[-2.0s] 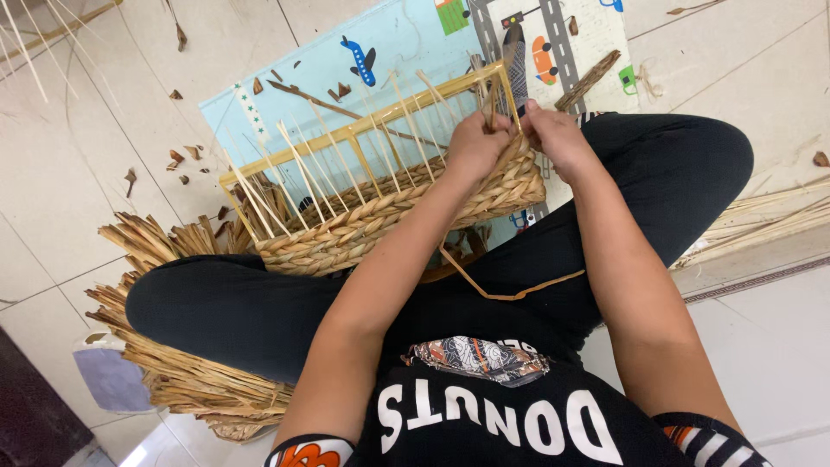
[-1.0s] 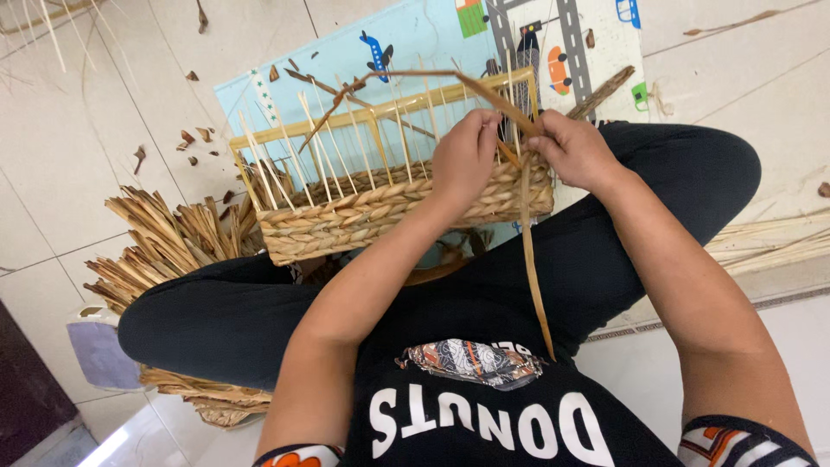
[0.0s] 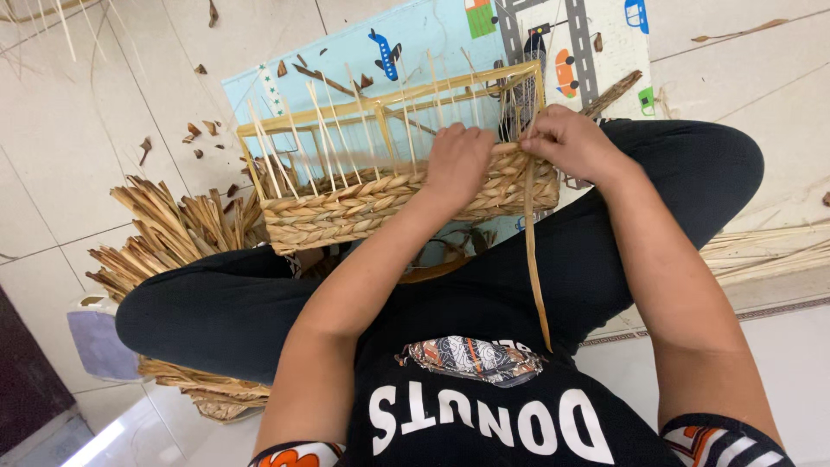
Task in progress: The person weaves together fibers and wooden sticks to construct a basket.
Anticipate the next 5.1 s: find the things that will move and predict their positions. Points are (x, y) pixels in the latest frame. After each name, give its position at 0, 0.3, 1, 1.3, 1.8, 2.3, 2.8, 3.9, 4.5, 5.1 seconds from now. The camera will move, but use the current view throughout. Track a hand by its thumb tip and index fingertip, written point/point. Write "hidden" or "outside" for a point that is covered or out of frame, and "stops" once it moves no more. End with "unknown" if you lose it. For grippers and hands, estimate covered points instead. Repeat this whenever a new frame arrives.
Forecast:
dried fiber strand: (530, 253) (530, 253) (468, 190) (464, 212) (469, 200) (473, 158) (422, 134) (467, 145) (469, 144) (460, 160)
dried fiber strand: (506, 149) (511, 150) (448, 124) (430, 130) (488, 150) (457, 167) (426, 185) hidden hidden hidden
left hand: (484, 150)/(487, 138) (495, 179)/(498, 152) (489, 141)/(492, 122) (499, 155)/(502, 156) (479, 157)/(479, 154) (464, 153)/(457, 150) (409, 134)/(405, 120) (469, 179)/(467, 165) (462, 174)/(462, 160) (450, 160)/(454, 151)
right hand: (526, 144)/(527, 141) (524, 120)/(522, 126) (509, 151)/(513, 145) (503, 152)/(510, 147) (502, 141)/(502, 142) (501, 133)/(506, 130) (482, 154)/(490, 150) (486, 140)/(482, 139) (484, 140)/(493, 140) (473, 157)/(473, 151)

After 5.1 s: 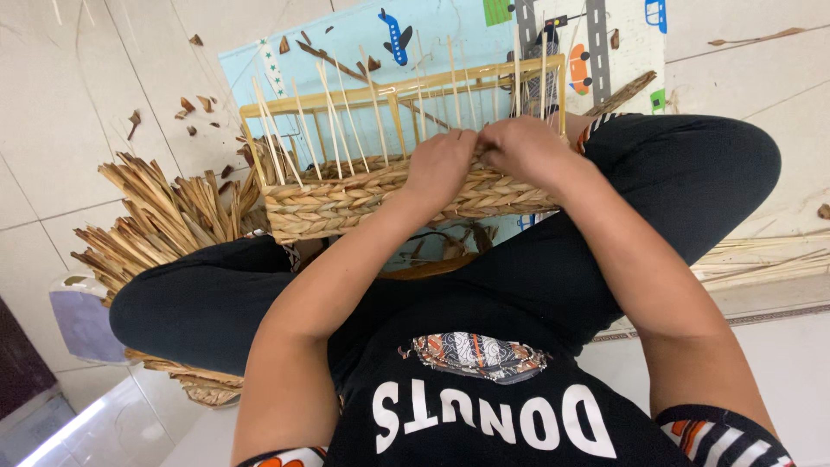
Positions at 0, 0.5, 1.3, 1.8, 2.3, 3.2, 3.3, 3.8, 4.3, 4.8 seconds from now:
woven basket with stick frame: (410, 160) (406, 163) (451, 181) (446, 172) (435, 159) (411, 188) (411, 188) (411, 188) (416, 168) (414, 167)
dried fiber strand: (477, 153) (434, 211) (472, 215) (494, 217) (489, 203) (455, 226) (455, 226) (455, 226) (455, 226) (449, 220)
long dried fiber strand: hidden hidden hidden hidden hidden (53, 288) (221, 190) (321, 180) (345, 187) (345, 199)
left hand: (463, 154)/(469, 144) (471, 139)/(468, 135) (505, 191)/(502, 182) (94, 270)/(105, 269) (197, 288)/(196, 287) (227, 183)/(213, 169) (303, 185)/(301, 169) (411, 177)/(398, 122) (471, 164)/(467, 165) (462, 161)/(460, 163)
right hand: (487, 152)/(487, 146) (490, 158)/(495, 157) (524, 173)/(529, 171) (542, 135)/(543, 124) (540, 135)/(539, 134) (501, 122)/(481, 118) (505, 128)/(493, 107) (491, 139)/(487, 135) (501, 150)/(502, 141) (493, 171)/(495, 166)

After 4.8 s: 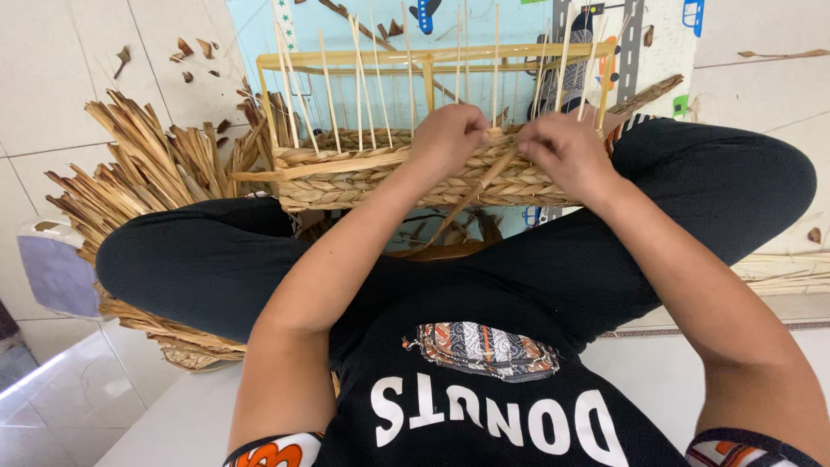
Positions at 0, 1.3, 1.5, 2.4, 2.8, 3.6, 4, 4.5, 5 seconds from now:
dried fiber strand: (469, 197) (473, 100) (474, 81) (513, 100) (509, 79) hidden hidden hidden hidden
dried fiber strand: hidden hidden hidden (418, 115) (396, 102) (468, 155) (467, 196) (465, 188) (497, 69)
long dried fiber strand: (357, 163) (347, 167) (350, 165) (346, 191) (341, 142) (367, 67) (374, 89) (346, 155) (334, 159)
left hand: (488, 136)/(485, 138) (469, 133)/(473, 128) (479, 142)/(480, 140) (436, 160)/(433, 162) (453, 150)/(459, 133) (451, 180)/(450, 173) (473, 128)/(476, 135) (435, 147)/(443, 135) (443, 157)/(447, 144)
right hand: (521, 150)/(523, 145) (495, 143)/(501, 136) (505, 136)/(508, 129) (498, 128)/(502, 133) (498, 129)/(499, 136) (485, 134)/(492, 130) (492, 143)/(492, 136) (477, 129)/(472, 125) (475, 124)/(469, 124)

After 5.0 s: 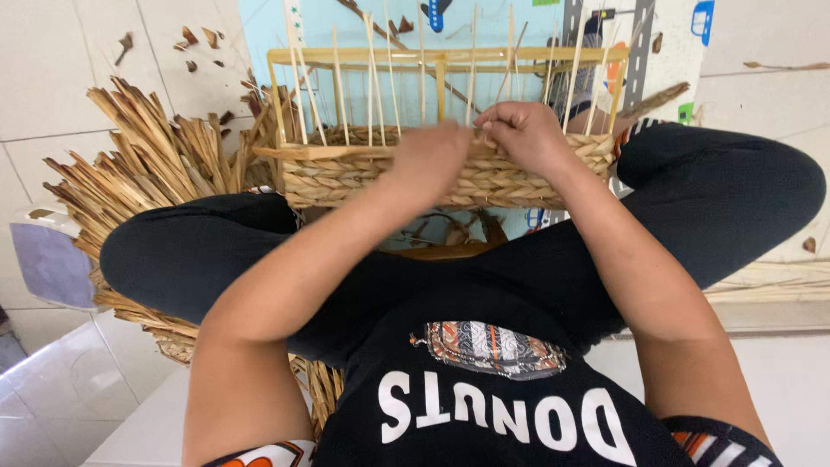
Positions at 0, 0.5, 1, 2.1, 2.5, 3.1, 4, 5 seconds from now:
woven basket with stick frame: (444, 136) (447, 138) (439, 138) (461, 133) (464, 126) (459, 124) (451, 122) (448, 126)
long dried fiber strand: (344, 153) (322, 155) (457, 64) (407, 186) (438, 159) (336, 153) (390, 4) (461, 70)
left hand: (452, 156)/(456, 144) (423, 130)/(425, 127) (446, 156)/(442, 151) (322, 155)/(321, 165) (414, 177)/(407, 171) (415, 127)/(416, 123) (435, 107)/(432, 111) (381, 151)/(386, 155)
right hand: (485, 125)/(479, 125) (458, 147)/(466, 144) (474, 145)/(484, 144) (481, 109)/(477, 109) (476, 102)/(476, 105) (477, 103)/(484, 100) (454, 99)/(462, 90) (401, 164)/(408, 166)

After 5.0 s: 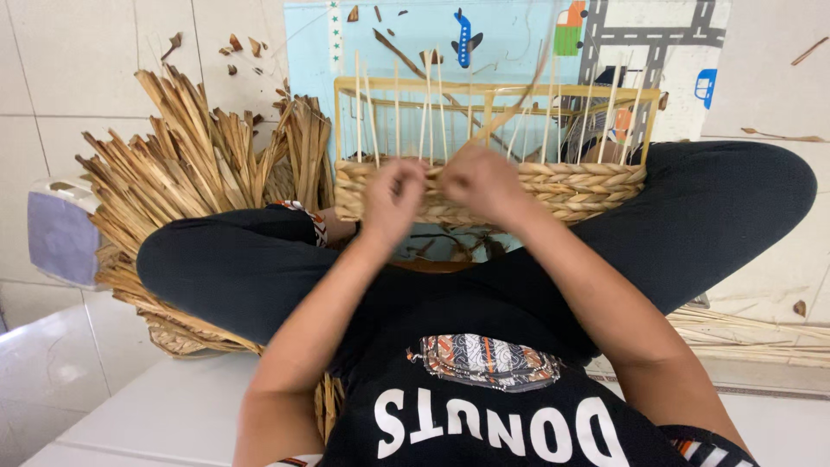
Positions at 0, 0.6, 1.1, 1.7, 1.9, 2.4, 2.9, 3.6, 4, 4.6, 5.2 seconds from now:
long dried fiber strand: (512, 110) (382, 122) (314, 157) (312, 159) (312, 160) (314, 145) (427, 200) (383, 198) (438, 201) (454, 196) (457, 193)
left hand: (427, 173)/(431, 177) (300, 148)/(307, 147) (455, 189)/(448, 175) (464, 159)/(468, 147) (448, 165)/(450, 161) (426, 171)/(435, 154) (464, 149)/(466, 145) (441, 172)/(446, 159) (240, 157)/(239, 153) (201, 262)/(182, 262) (218, 237)/(207, 240)
right hand: (442, 187)/(449, 189) (494, 142)/(498, 133) (495, 152)/(495, 149) (493, 152)/(491, 150) (495, 152)/(491, 144) (475, 162)/(483, 160) (481, 166)/(481, 160) (465, 152)/(470, 153) (478, 151)/(481, 150) (508, 137)/(509, 127) (504, 139)/(503, 134)

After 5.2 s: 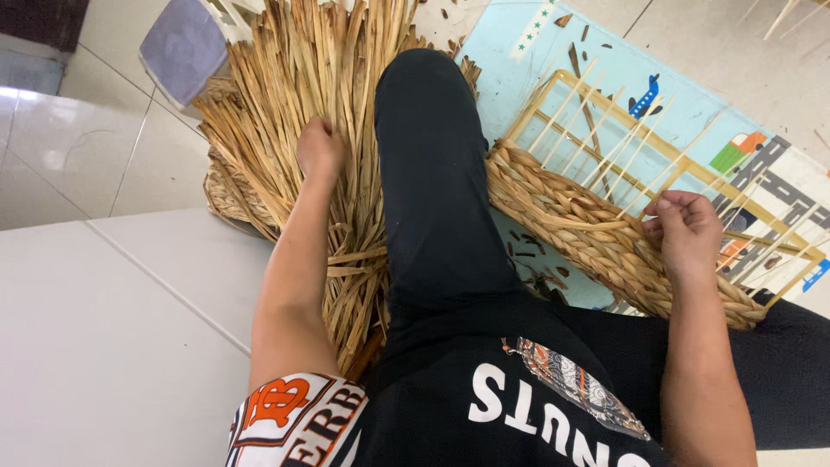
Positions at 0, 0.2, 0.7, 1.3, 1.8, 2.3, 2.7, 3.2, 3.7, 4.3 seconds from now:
woven basket with stick frame: (642, 210) (640, 213) (640, 213) (654, 219) (652, 219) (649, 227) (649, 227) (662, 228) (657, 227) (653, 223)
long dried fiber strand: (584, 223) (582, 223) (582, 223) (582, 223) (583, 196) (585, 167) (506, 170) (629, 175) (628, 168) (633, 163)
long dried fiber strand: (324, 97) (324, 55) (569, 142) (486, 146) (483, 125) (489, 139) (473, 138) (505, 133) (622, 50) (637, 83)
left hand: (338, 132)/(327, 129) (328, 81)/(328, 78) (564, 137)/(582, 132) (623, 212)/(621, 203) (620, 215)/(626, 207) (601, 232)/(614, 219) (597, 198)/(600, 197) (626, 188)/(633, 183) (562, 100)/(590, 66) (637, 184)/(625, 195)
right hand: (664, 202)/(664, 198) (684, 194)/(683, 190) (739, 199)/(733, 206) (646, 206)/(645, 205) (648, 232)/(651, 225) (647, 206)/(652, 211) (650, 204)/(658, 199) (636, 208)/(642, 210) (638, 203)/(645, 206) (633, 210)/(638, 205)

